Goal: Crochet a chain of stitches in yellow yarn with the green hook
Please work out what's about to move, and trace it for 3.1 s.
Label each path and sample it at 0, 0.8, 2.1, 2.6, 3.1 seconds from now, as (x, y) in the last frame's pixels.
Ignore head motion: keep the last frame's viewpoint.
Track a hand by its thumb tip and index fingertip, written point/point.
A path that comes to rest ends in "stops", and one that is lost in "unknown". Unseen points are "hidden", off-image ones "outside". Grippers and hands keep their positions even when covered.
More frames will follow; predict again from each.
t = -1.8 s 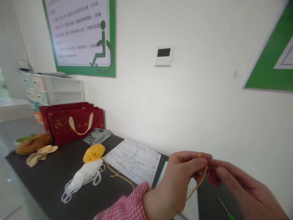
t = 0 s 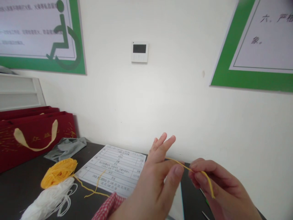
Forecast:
yellow yarn working strand: (182, 164) (177, 167) (191, 185) (200, 192) (186, 181)
left hand: (180, 163)/(193, 168) (179, 158)/(182, 154) (189, 164)/(190, 159) (197, 179)/(201, 179) (201, 181)/(198, 172)
right hand: (195, 171)/(193, 176) (183, 172)/(178, 173) (212, 193)/(216, 219) (224, 187)/(220, 205) (212, 217)/(204, 204)

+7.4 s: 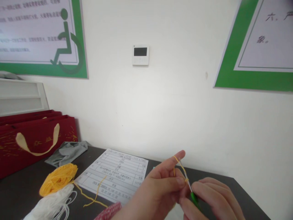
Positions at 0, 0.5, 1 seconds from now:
yellow yarn working strand: (180, 173) (186, 192) (188, 195)
left hand: (189, 182)/(186, 152) (184, 199)/(205, 178) (181, 191)/(206, 183)

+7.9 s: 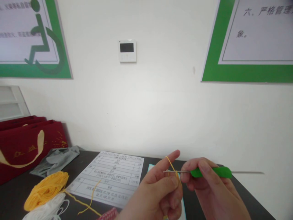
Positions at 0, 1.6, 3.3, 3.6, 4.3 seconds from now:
yellow yarn working strand: (176, 174) (185, 188) (179, 188) (183, 198) (174, 176)
green crochet hook: (212, 173) hidden hidden hidden (225, 179)
left hand: (183, 178)/(183, 152) (187, 186)/(181, 156) (173, 190)/(194, 177) (177, 194)/(206, 194) (176, 177)/(186, 164)

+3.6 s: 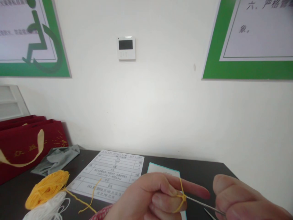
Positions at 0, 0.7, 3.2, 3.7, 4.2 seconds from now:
yellow yarn working strand: (183, 197) (174, 175) (180, 173) (183, 189) (186, 203)
left hand: (177, 193)/(207, 193) (176, 175)/(186, 163) (183, 171)/(178, 149) (180, 192)/(200, 180) (178, 198)/(209, 200)

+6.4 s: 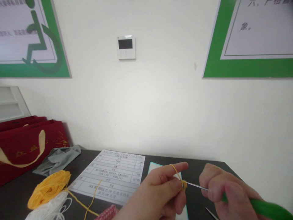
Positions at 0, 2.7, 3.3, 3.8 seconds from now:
yellow yarn working strand: (184, 184) (188, 202) (192, 210) (195, 214)
green crochet hook: (254, 206) (222, 212) (274, 203) (264, 191)
left hand: (183, 181)/(188, 167) (179, 196)/(205, 205) (184, 203)/(219, 217) (189, 206)/outside
right hand: (227, 175)/(216, 204) (261, 203)/outside (245, 182)/(230, 216) (234, 169)/(233, 209)

